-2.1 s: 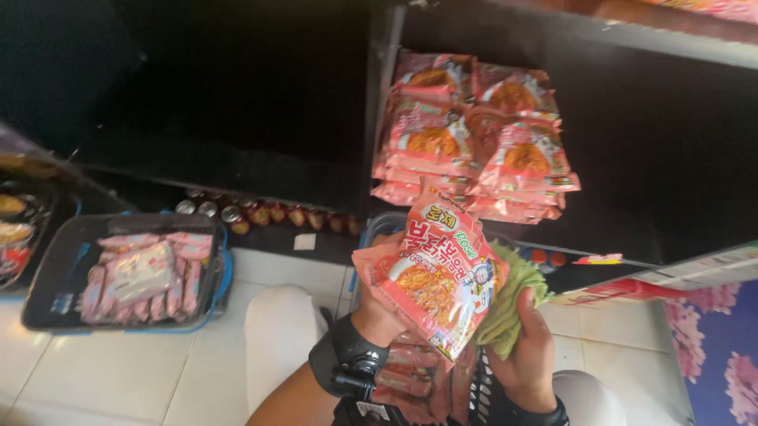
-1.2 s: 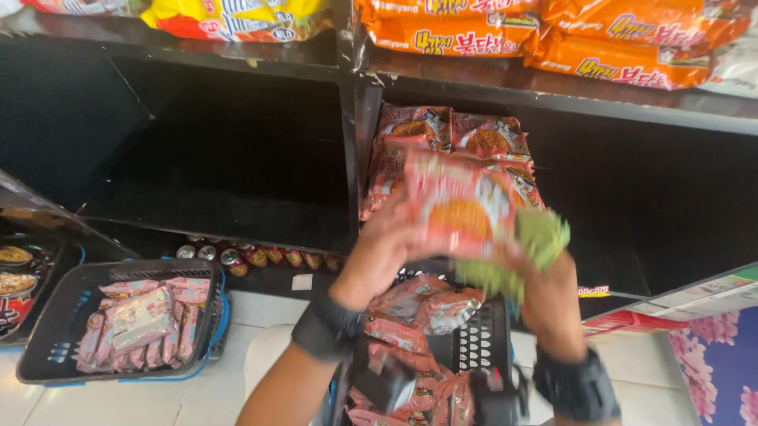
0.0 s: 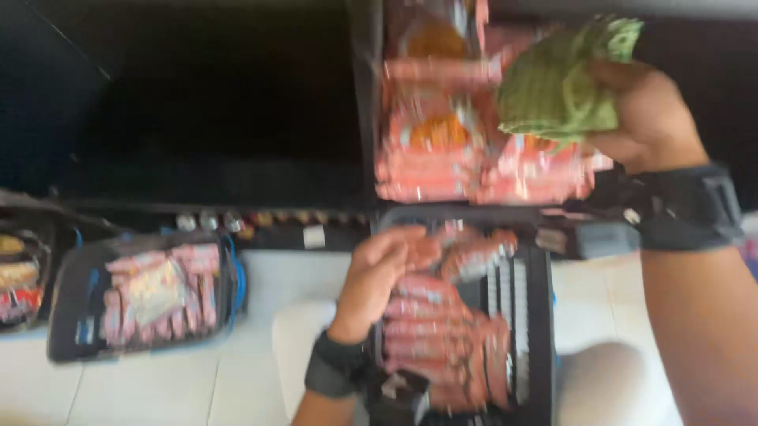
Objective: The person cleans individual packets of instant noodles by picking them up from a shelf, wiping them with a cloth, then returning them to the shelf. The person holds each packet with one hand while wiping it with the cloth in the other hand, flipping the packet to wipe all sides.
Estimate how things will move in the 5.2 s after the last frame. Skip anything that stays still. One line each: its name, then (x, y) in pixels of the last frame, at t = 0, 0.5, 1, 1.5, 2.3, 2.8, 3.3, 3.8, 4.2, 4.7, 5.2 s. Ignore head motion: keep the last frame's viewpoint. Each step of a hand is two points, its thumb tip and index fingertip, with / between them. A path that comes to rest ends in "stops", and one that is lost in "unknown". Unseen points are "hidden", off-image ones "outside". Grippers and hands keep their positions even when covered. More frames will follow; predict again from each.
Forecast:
green cloth: (564, 83) (525, 303) (515, 246) (500, 231) (509, 228) (599, 242) (498, 266) (512, 273) (523, 278) (541, 271) (556, 294)
pink instant noodle packet: (476, 254) (471, 275) (463, 268) (470, 270) (465, 262) (478, 266) (460, 277) (467, 313) (482, 335) (486, 336) (498, 361)
left hand: (402, 242)/(423, 232) (474, 281)/(473, 260) (451, 277)/(455, 259) (454, 278)/(448, 260) (446, 265)/(441, 249) (427, 225)/(463, 214) (411, 250)/(465, 239) (468, 331)/(477, 272) (483, 367)/(496, 307) (482, 361)/(496, 303) (467, 379)/(482, 345)
right hand: (590, 58)/(557, 53) (554, 304)/(536, 285) (543, 237)/(524, 223) (527, 242)/(519, 237) (519, 221)/(518, 225) (636, 241)/(614, 216) (483, 329)/(477, 299) (492, 349)/(499, 289) (520, 326)/(514, 282) (534, 302)/(542, 261) (560, 288)/(553, 278)

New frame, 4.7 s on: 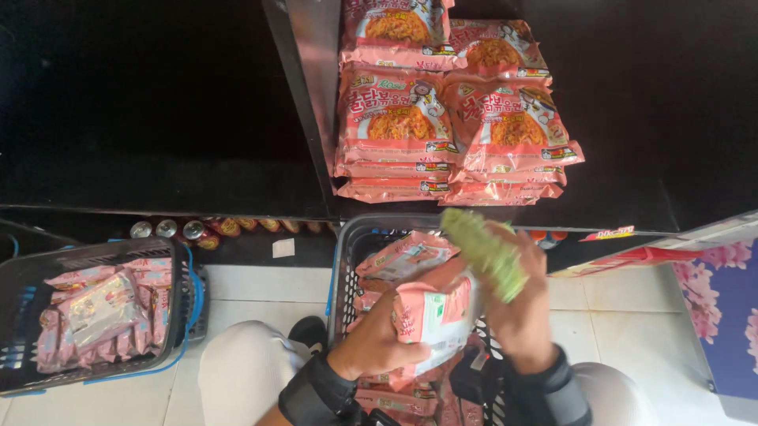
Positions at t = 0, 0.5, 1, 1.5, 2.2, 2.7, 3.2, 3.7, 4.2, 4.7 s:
green cloth: (486, 252) (506, 278) (493, 275) (485, 278) (436, 303) (479, 263) (487, 244) (432, 294) (468, 277) (446, 256)
pink instant noodle packet: (435, 322) (448, 348) (435, 336) (431, 332) (440, 260) (437, 292) (444, 296) (420, 273) (428, 295) (427, 321)
left hand: (430, 348)/(447, 288) (415, 367)/(434, 332) (403, 357)/(440, 315) (405, 355)/(442, 304) (442, 331)/(438, 251) (454, 332)/(454, 256) (445, 326)/(447, 265) (350, 254)/(415, 245) (383, 254)/(420, 251) (409, 263)/(448, 266)
right hand: (480, 284)/(487, 241) (510, 271)/(504, 262) (502, 277)/(494, 262) (493, 285)/(486, 268) (432, 330)/(445, 305) (457, 306)/(465, 270) (476, 287)/(477, 250) (432, 337)/(431, 303) (457, 331)/(455, 292) (433, 310)/(433, 268)

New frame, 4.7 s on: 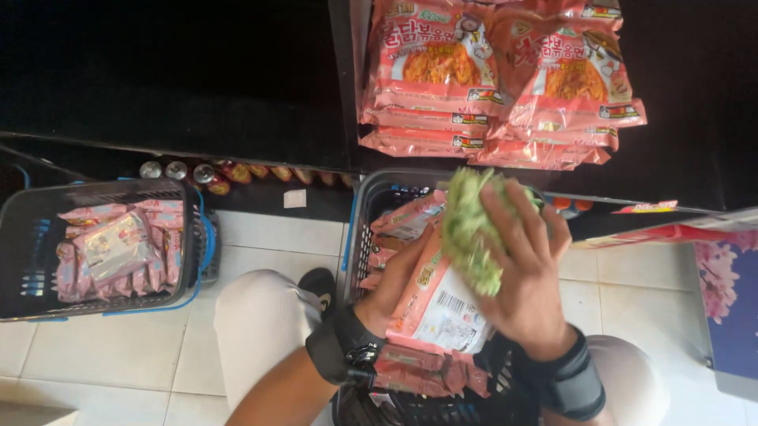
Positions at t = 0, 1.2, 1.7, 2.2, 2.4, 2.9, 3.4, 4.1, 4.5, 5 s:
green cloth: (476, 231) (419, 326) (450, 310) (423, 322) (505, 251) (476, 264) (416, 316) (532, 211) (556, 266) (475, 333)
pink instant noodle packet: (444, 296) (399, 239) (412, 241) (404, 231) (418, 262) (416, 253) (435, 245) (439, 262) (485, 249) (421, 259)
left hand: (431, 233)/(473, 240) (356, 225)/(392, 203) (385, 241)/(408, 222) (390, 226)/(435, 226) (385, 222)/(428, 219) (376, 228)/(410, 220) (396, 234)/(432, 232) (412, 251)/(433, 240) (419, 232)/(437, 223) (401, 238)/(441, 230)
right hand: (455, 287)/(461, 244) (435, 369)/(425, 333) (457, 357)/(462, 301) (435, 368)/(423, 333) (479, 301)/(480, 253) (454, 322)/(459, 274) (420, 353)/(406, 327) (515, 239)/(518, 208) (511, 266)/(541, 227) (447, 341)/(473, 309)

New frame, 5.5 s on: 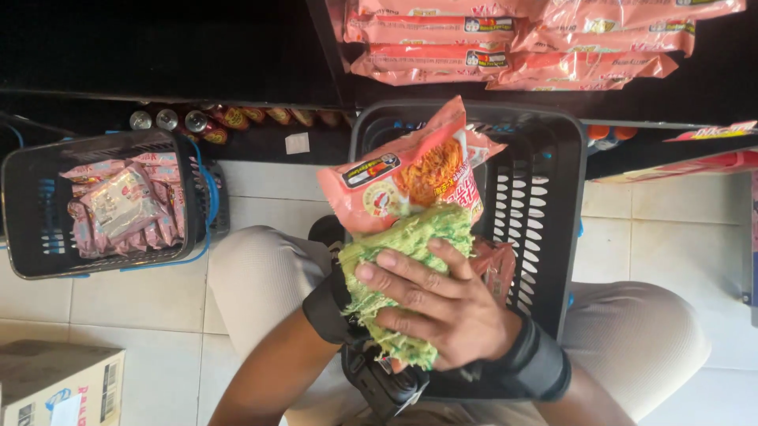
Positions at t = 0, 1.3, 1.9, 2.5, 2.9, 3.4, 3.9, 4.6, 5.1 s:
green cloth: (403, 278) (416, 254) (484, 217) (474, 233) (459, 183) (485, 193) (495, 175) (590, 211) (501, 222)
pink instant noodle packet: (409, 189) (428, 188) (416, 261) (389, 182) (382, 173) (391, 181) (425, 213) (508, 163) (498, 160)
left hand: (391, 168)/(439, 148) (389, 174)/(450, 149) (417, 202)/(448, 188) (365, 173)/(431, 157) (337, 165)/(384, 128) (381, 212)/(373, 137) (413, 148)/(473, 161) (470, 247)/(474, 157) (471, 235)/(473, 178)
right hand: (405, 323)/(398, 286) (408, 307)/(407, 277) (445, 300)/(458, 235) (443, 279)/(451, 255) (453, 230)/(467, 183) (454, 246)/(464, 195) (482, 208)/(484, 172) (579, 187)/(579, 169) (486, 242)/(492, 213)

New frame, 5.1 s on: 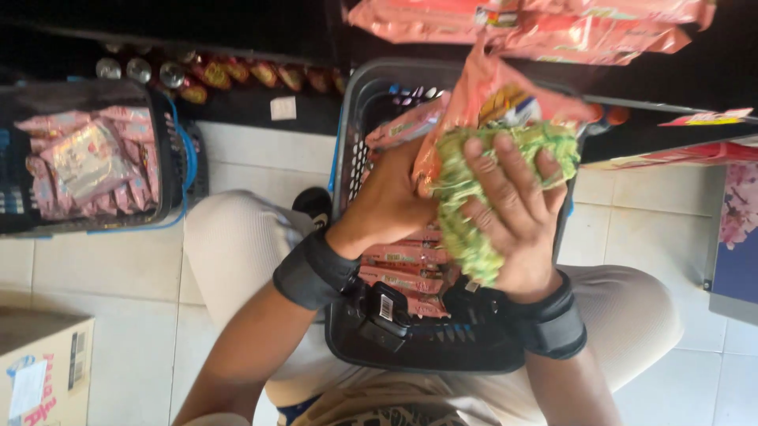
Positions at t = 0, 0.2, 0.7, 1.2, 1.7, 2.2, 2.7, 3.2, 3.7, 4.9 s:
green cloth: (495, 189) (570, 155) (589, 149) (530, 169) (538, 149) (551, 124) (541, 139) (583, 152) (634, 151) (493, 159)
pink instant noodle packet: (497, 124) (487, 202) (489, 158) (459, 180) (468, 185) (457, 154) (476, 137) (482, 190) (522, 172) (438, 221)
left hand: (463, 202)/(470, 142) (456, 241)/(473, 191) (465, 208)/(478, 145) (467, 208)/(469, 137) (476, 210)/(476, 145) (465, 176)/(466, 119) (403, 150)/(450, 117) (424, 157)/(465, 126) (449, 167)/(442, 156) (452, 179)/(450, 182)
right hand: (478, 210)/(487, 180) (542, 183)/(554, 139) (581, 164)/(598, 150) (490, 196)/(509, 157) (480, 214)/(519, 137) (506, 179)/(530, 110) (496, 182)/(515, 120) (580, 158)/(576, 119) (613, 151)/(616, 128) (468, 197)/(483, 154)

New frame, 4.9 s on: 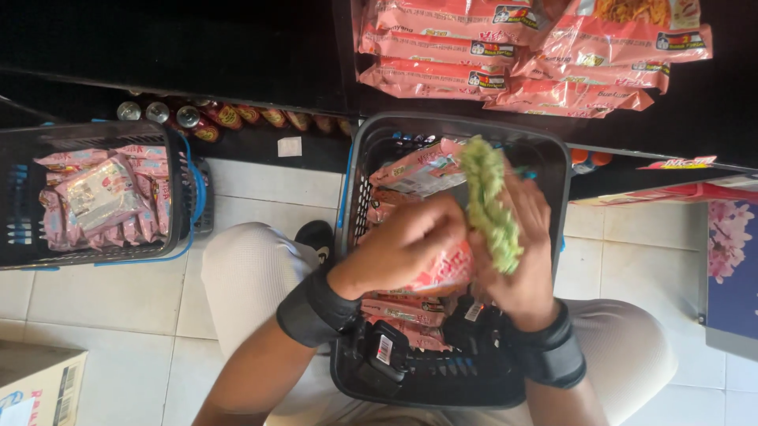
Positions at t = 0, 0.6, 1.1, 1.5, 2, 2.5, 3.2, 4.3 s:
green cloth: (490, 204) (613, 203) (525, 199) (526, 187) (510, 193) (435, 242) (459, 251) (446, 254)
pink instant noodle packet: (441, 260) (503, 230) (473, 202) (481, 206) (458, 185) (439, 150) (428, 178) (448, 168)
left hand: (453, 221)/(451, 224) (437, 229)/(492, 192) (441, 197)/(452, 165) (453, 199)/(473, 167) (435, 199)/(456, 191) (375, 150)/(415, 138) (411, 199)/(434, 164) (415, 189)/(443, 166)
right hand: (468, 238)/(481, 199) (590, 200)/(599, 192) (528, 235)/(550, 195) (506, 210)/(518, 169) (487, 234)/(516, 176) (416, 277)/(412, 253) (425, 297)/(435, 268) (418, 293)/(416, 273)

